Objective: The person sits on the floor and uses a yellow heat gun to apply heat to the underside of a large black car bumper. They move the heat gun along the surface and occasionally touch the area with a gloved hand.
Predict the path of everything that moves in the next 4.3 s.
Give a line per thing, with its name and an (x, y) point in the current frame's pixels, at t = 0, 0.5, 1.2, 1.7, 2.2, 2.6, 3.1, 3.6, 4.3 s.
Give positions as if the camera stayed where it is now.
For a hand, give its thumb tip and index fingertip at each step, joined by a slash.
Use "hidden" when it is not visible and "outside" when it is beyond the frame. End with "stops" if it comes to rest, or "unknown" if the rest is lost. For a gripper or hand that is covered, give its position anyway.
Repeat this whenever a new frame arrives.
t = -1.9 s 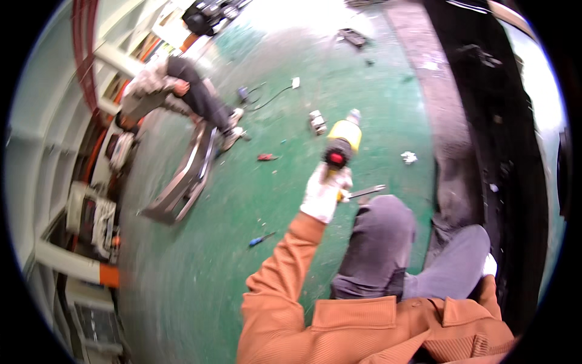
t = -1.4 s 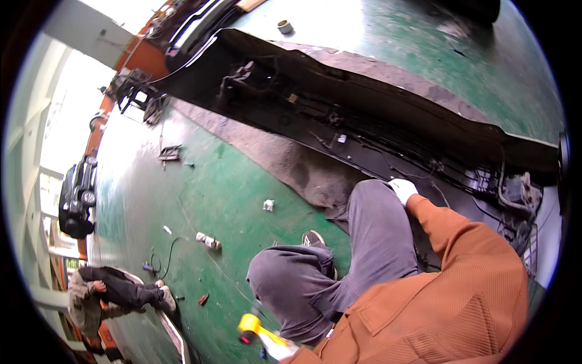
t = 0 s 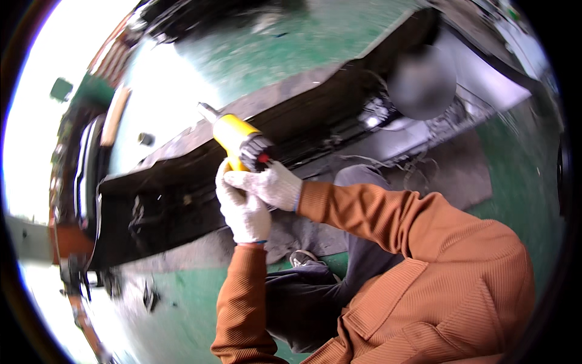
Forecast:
yellow heat gun: (236, 138) (373, 59) (307, 173) (310, 167) (303, 168) (308, 161) (311, 154) (342, 149) (398, 150)
left hand: (248, 177)/(231, 160) (306, 206)/(300, 185) (194, 199)/(217, 195) (193, 190)/(217, 186) (202, 214)/(220, 207) (202, 204)/(222, 197) (190, 196)/(206, 178) (243, 163)/(268, 164) (325, 154)/(323, 155)
right hand: (231, 181)/(230, 175) (366, 75)/(355, 73) (318, 197)/(313, 193) (314, 190)/(320, 189) (311, 189)/(311, 186) (313, 182)/(312, 179) (313, 174)/(314, 176) (346, 170)/(352, 174) (395, 167)/(398, 169)

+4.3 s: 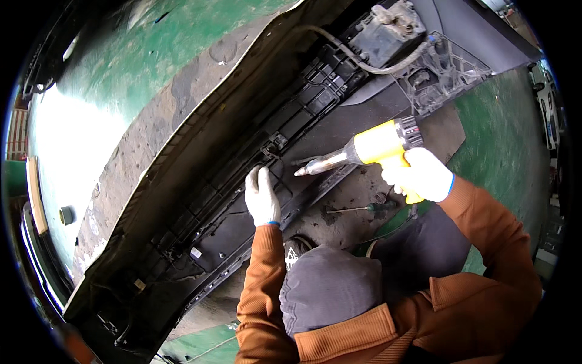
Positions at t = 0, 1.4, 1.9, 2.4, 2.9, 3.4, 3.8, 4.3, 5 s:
yellow heat gun: (379, 143) (347, 111) (348, 121) (352, 146) (353, 158) (353, 157) (350, 164) (349, 158) (350, 157)
left hand: (264, 169)/(259, 167) (278, 144)/(258, 145) (275, 176)/(251, 160) (234, 239)/(212, 244) stops
right hand: (384, 172)/(386, 170) (352, 137)/(351, 137) (345, 139)/(345, 144) (345, 159)/(346, 165) (337, 178)/(341, 182) (337, 176)/(341, 180) (333, 182)/(334, 188) (336, 176)/(335, 182) (337, 175)/(338, 180)

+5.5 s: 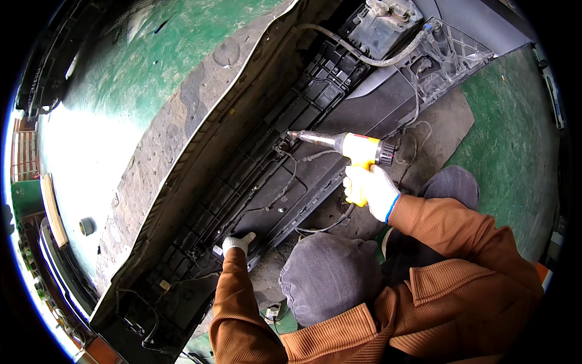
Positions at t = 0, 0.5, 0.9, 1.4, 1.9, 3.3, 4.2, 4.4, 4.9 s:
yellow heat gun: (361, 150) (360, 150) (362, 150) (361, 146) (363, 140) (280, 257) (272, 268) (276, 267) (257, 268)
left hand: (254, 234)/(236, 239) (255, 234)/(235, 239) (254, 234)/(236, 238) (255, 234)/(236, 239) (210, 196)/(242, 173) (202, 302)/(218, 275) (246, 321)/(210, 319) (255, 315)/(220, 312) (259, 307)/(225, 300)
right hand: (349, 169)/(349, 173) (349, 169)/(348, 173) (351, 166)/(352, 171) (352, 164)/(352, 168) (367, 169)/(364, 169) (321, 275)/(310, 258) (320, 285)/(302, 269) (325, 281)/(307, 266) (318, 288)/(297, 271)

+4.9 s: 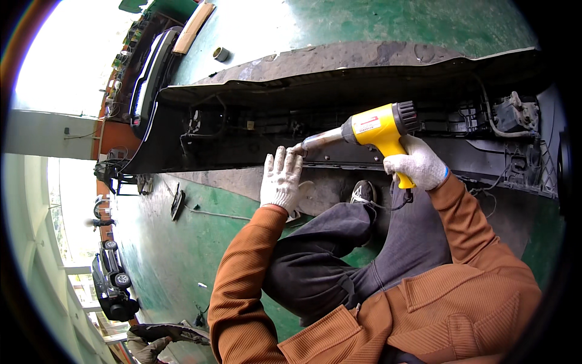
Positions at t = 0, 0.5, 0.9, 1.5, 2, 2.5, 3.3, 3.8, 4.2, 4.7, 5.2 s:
yellow heat gun: (374, 126) (360, 120) (364, 127) (367, 128) (366, 122) (360, 128) (333, 115) (336, 116) (367, 108) (364, 133) (365, 126)
left hand: (310, 181)/(299, 155) (313, 181)/(305, 153) (313, 178)/(302, 151) (309, 174)/(294, 147) (312, 175)/(298, 149) (316, 179)/(306, 152) (318, 186)/(310, 159) (319, 184)/(309, 159) (312, 169)/(298, 145) (251, 150)/(268, 145) (264, 153)/(269, 151)
right hand: (388, 166)/(382, 155) (378, 161)/(375, 151) (383, 162)/(378, 151) (385, 168)/(378, 155) (383, 156)/(379, 149) (384, 165)/(377, 153) (364, 151)/(362, 145) (367, 142)/(367, 138) (388, 146)/(384, 140) (379, 172)/(371, 163) (384, 170)/(375, 160)

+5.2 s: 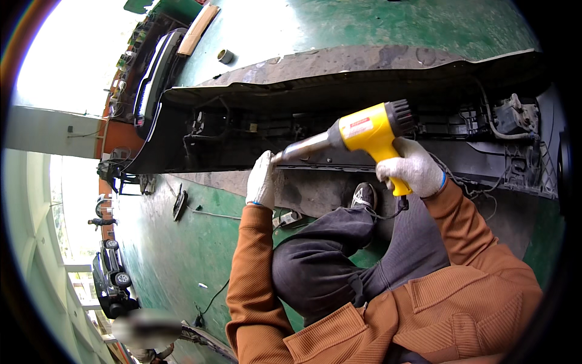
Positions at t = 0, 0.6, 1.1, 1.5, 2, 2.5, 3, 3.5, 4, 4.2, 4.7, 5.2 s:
yellow heat gun: (365, 128) (366, 115) (363, 120) (358, 127) (355, 138) (349, 150) (355, 146) (365, 128) (357, 146) (352, 160) (359, 157) (364, 141)
left hand: (266, 156)/(270, 153) (280, 159)/(263, 150) (288, 167)/(269, 147) (294, 171)/(272, 148) (232, 163)/(265, 148) (229, 165)/(265, 150) (227, 167)/(263, 149) (225, 167)/(261, 147) (219, 173)/(252, 148) (216, 174)/(248, 149) stops
right hand: (382, 171)/(374, 162) (380, 157)/(373, 150) (375, 156)/(367, 151) (377, 157)/(368, 152) (372, 168)/(366, 161) (368, 178)/(363, 173) (371, 181)/(366, 176) (376, 167)/(367, 161) (373, 178)/(368, 173) (371, 185)/(369, 180) (371, 183)/(368, 180) (374, 171)/(367, 167)

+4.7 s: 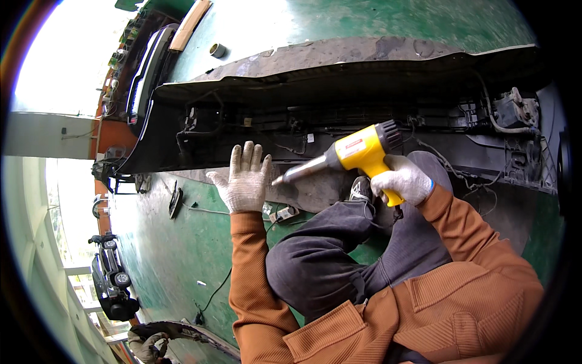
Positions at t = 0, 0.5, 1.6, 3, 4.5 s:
yellow heat gun: (359, 149) (364, 132) (353, 135) (369, 111) (349, 107)
left hand: (208, 173)/(239, 144) (211, 170)/(243, 142) (215, 167)/(250, 141) (286, 165)/(260, 137) (305, 178)/(304, 149)
right hand: (372, 177)/(368, 173) (376, 164)/(367, 160) (367, 163)/(358, 158) (374, 144)/(366, 142) (370, 149)/(367, 146)

